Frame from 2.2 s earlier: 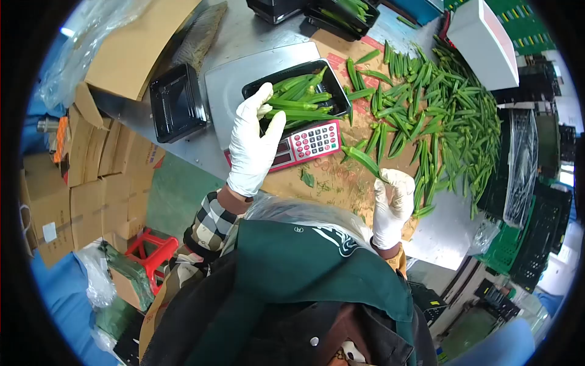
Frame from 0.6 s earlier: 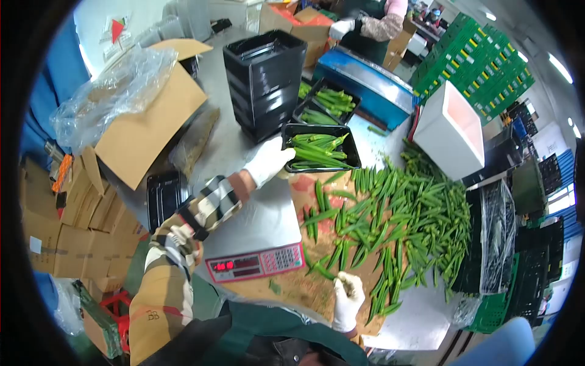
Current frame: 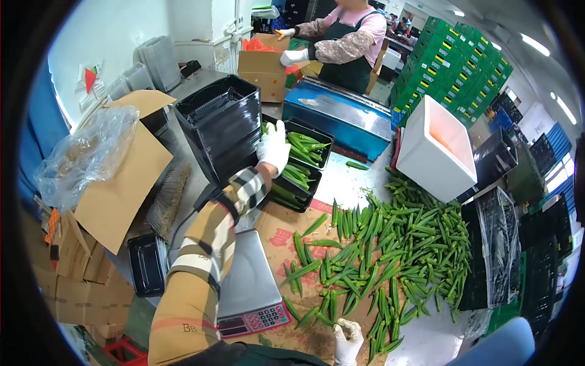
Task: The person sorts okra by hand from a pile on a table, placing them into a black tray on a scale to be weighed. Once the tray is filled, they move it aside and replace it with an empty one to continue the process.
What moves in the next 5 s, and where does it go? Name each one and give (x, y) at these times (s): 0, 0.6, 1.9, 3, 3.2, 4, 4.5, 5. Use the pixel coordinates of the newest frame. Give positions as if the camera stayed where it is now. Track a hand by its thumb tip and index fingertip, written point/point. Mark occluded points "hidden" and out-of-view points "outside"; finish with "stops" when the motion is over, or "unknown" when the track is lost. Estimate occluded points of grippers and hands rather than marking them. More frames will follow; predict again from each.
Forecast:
black plastic tray: (147, 264) (155, 262) (225, 290) stops
green okra pod: (326, 320) (355, 343) (371, 357) (398, 365) (388, 337) (390, 360) outside (396, 347)
left hand: (288, 146)/(279, 123) (152, 260)/(137, 246) (222, 318)/(219, 308) (304, 334)/(306, 326) (314, 334)/(315, 325) (331, 328)/(332, 319) (314, 323)/(314, 311) (319, 320)/(317, 312)
right hand: (328, 330)/(329, 326) (378, 329)/(367, 332) (362, 359)/(372, 353) outside/(392, 364) (387, 328)/(385, 326) (368, 303)/(375, 302) outside (396, 346)/(398, 348)

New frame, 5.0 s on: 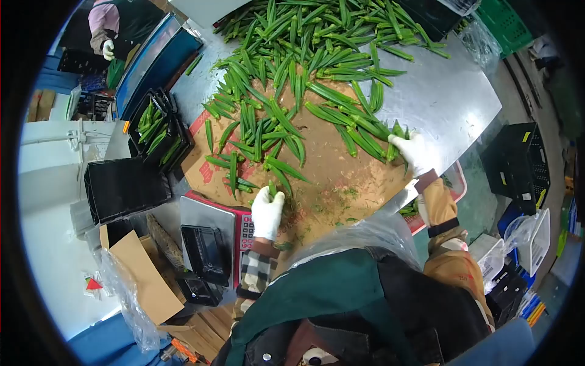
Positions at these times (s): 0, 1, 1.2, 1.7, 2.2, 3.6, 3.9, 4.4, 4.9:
bunch of green okra pods: (272, 190) (255, 151) (263, 159) (270, 161) (289, 191) (294, 219) (284, 226) (290, 211) (236, 230)
left hand: (282, 193)/(276, 188) (264, 147)/(262, 147) (274, 160)/(266, 157) (281, 168)/(260, 157) (301, 192)/(295, 180) (274, 213)/(293, 199) (261, 226)/(284, 200) (293, 226)/(292, 202) (246, 249)/(230, 220)
right hand: (393, 139)/(400, 137) (364, 151)/(372, 135) (368, 149)/(375, 135) (350, 151)/(358, 129) (337, 143)/(346, 125) (290, 214)/(294, 191) (294, 251)/(286, 208) (304, 208)/(297, 187) (241, 235)/(247, 219)

